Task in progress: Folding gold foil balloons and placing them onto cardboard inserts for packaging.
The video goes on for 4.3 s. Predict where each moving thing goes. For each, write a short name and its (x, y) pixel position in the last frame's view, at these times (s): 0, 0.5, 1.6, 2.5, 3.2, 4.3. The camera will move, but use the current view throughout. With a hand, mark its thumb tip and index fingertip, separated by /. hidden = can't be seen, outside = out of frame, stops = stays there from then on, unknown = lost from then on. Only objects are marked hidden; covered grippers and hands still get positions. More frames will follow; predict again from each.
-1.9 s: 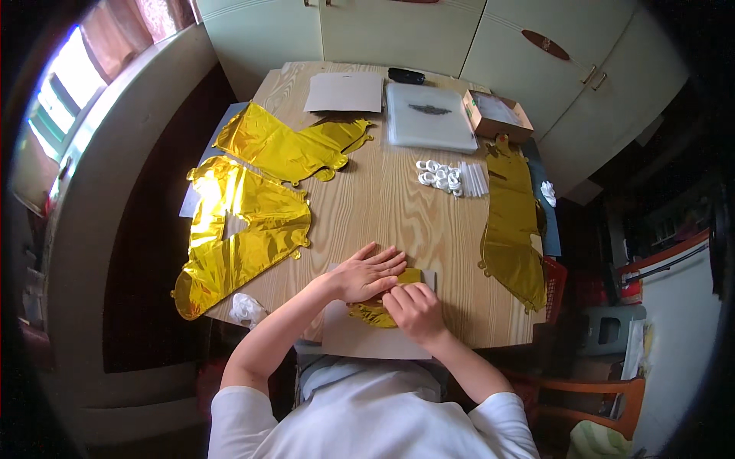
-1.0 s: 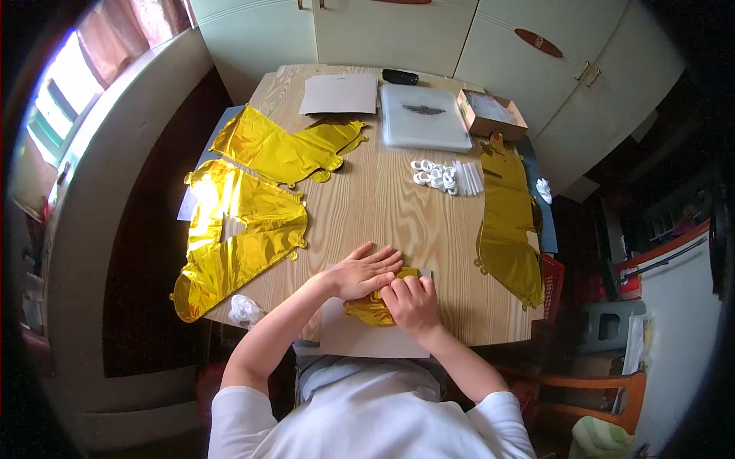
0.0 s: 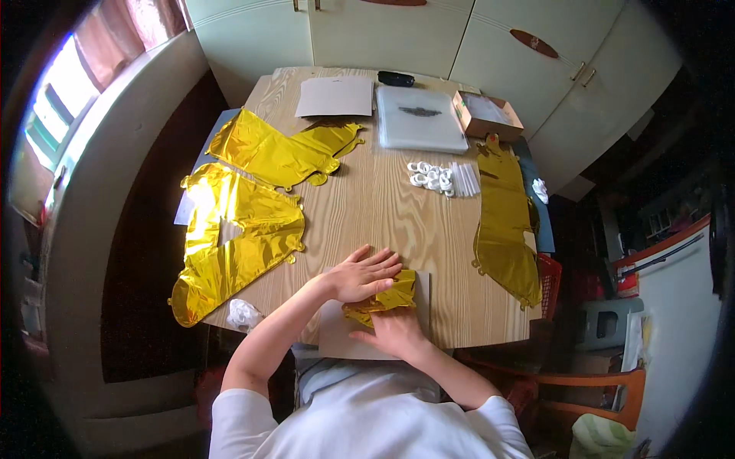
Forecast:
cardboard insert with FALL print: (373, 321) (373, 321) (373, 321) (373, 321) (373, 321) (482, 300)
left hand: (391, 286)/(399, 263) (389, 289)/(399, 266) (392, 316)/(403, 286) (386, 344)/(383, 295) (380, 303)/(385, 268) (382, 309)/(397, 282)
right hand: (351, 334)/(363, 304) (365, 362)/(364, 330) (385, 347)/(384, 328) (388, 310)/(402, 274) (388, 312)/(400, 274) (519, 333)/(517, 325)

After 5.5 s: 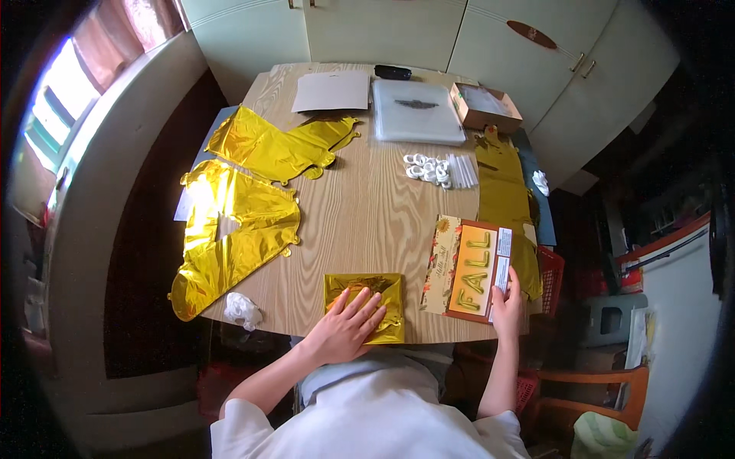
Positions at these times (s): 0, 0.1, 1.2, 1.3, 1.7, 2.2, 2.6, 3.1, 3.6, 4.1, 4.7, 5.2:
gold foil balloon: (365, 306) (364, 306) (339, 298) (345, 297) (390, 292) (308, 267) (307, 273) (354, 297) (358, 295) (357, 296) (355, 295) (352, 300)
cardboard insert with FALL print: (466, 271) (464, 270) (414, 289) (416, 288) (416, 288) (409, 296) (397, 288) (363, 298) stops
left hand: (373, 346)/(384, 306) (369, 347)/(382, 307) (309, 303)/(331, 298) (310, 293)/(335, 289) (368, 283)/(392, 283) (270, 274)/(293, 262) (265, 284)/(287, 267) (326, 297)/(349, 289) (336, 295)/(349, 288) (350, 316)/(329, 273) (345, 318)/(321, 269) (326, 339)/(324, 334)
right hand: (495, 287)/(509, 266) (493, 288)/(506, 267) (388, 343)/(391, 316) (396, 333)/(400, 308) (433, 305)/(441, 279) (423, 340)/(422, 325) (422, 321)/(409, 312) (409, 322)/(400, 306) (373, 286)/(373, 253) (371, 291)/(372, 254) (369, 308)/(372, 251) (363, 314)/(371, 257)

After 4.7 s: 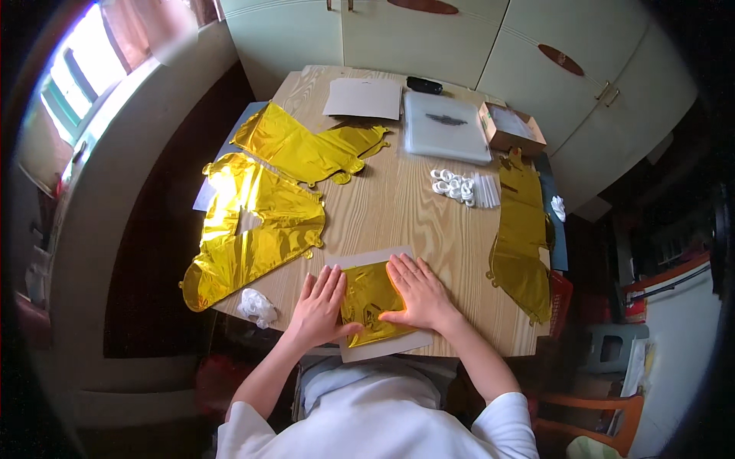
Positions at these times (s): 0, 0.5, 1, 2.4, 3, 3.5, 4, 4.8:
gold foil balloon: (371, 303) (368, 308) (360, 324) (376, 268) (389, 258) (391, 223) (375, 241) (382, 252)
cardboard insert with FALL print: (377, 304) (377, 304) (377, 304) (377, 304) (377, 304) (420, 313) (502, 277) (498, 270)
left hand: (358, 324)/(340, 274) (338, 343)/(336, 339) (338, 348)/(336, 342) (341, 291)/(346, 284) (353, 275)/(359, 270) (364, 251)/(367, 246) (344, 293)/(353, 282) (350, 307)/(344, 273)
right hand: (383, 317)/(392, 261) (376, 322)/(391, 267) (371, 332)/(380, 285) (405, 256)/(402, 250) (424, 292)/(425, 279) (434, 351)/(428, 336) (512, 316)/(506, 301) (406, 258)/(419, 232)

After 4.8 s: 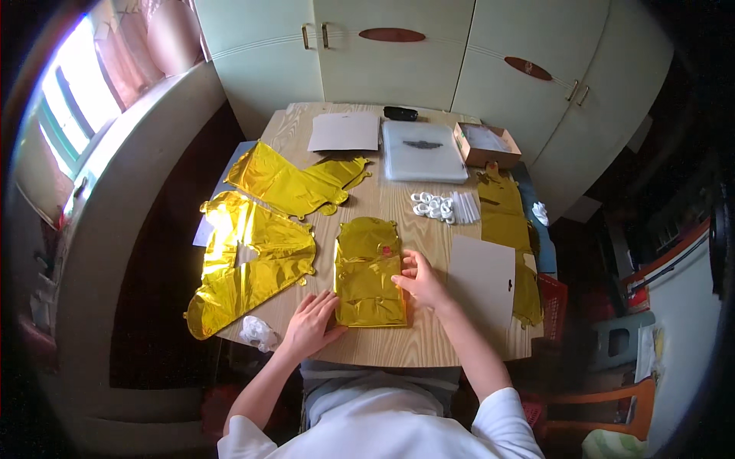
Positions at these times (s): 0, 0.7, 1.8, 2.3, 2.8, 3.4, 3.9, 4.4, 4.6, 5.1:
gold foil balloon: (370, 275) (380, 253) (388, 288) stops
left hand: (345, 328)/(336, 297) (359, 307)/(345, 265) (372, 316)/(382, 295) (373, 320)/(380, 289) (374, 318)/(380, 287) (412, 327)/(429, 305) (411, 330)/(428, 307) (413, 330)/(426, 305) (418, 328)/(426, 299) (419, 306)/(419, 279)
right hand: (393, 278)/(404, 253) (413, 282)/(407, 274) (416, 344)/(415, 327) (414, 345)/(413, 329) (427, 336)/(426, 320) (423, 340)/(422, 326) (424, 339)/(424, 327) (423, 338)/(424, 321) stops

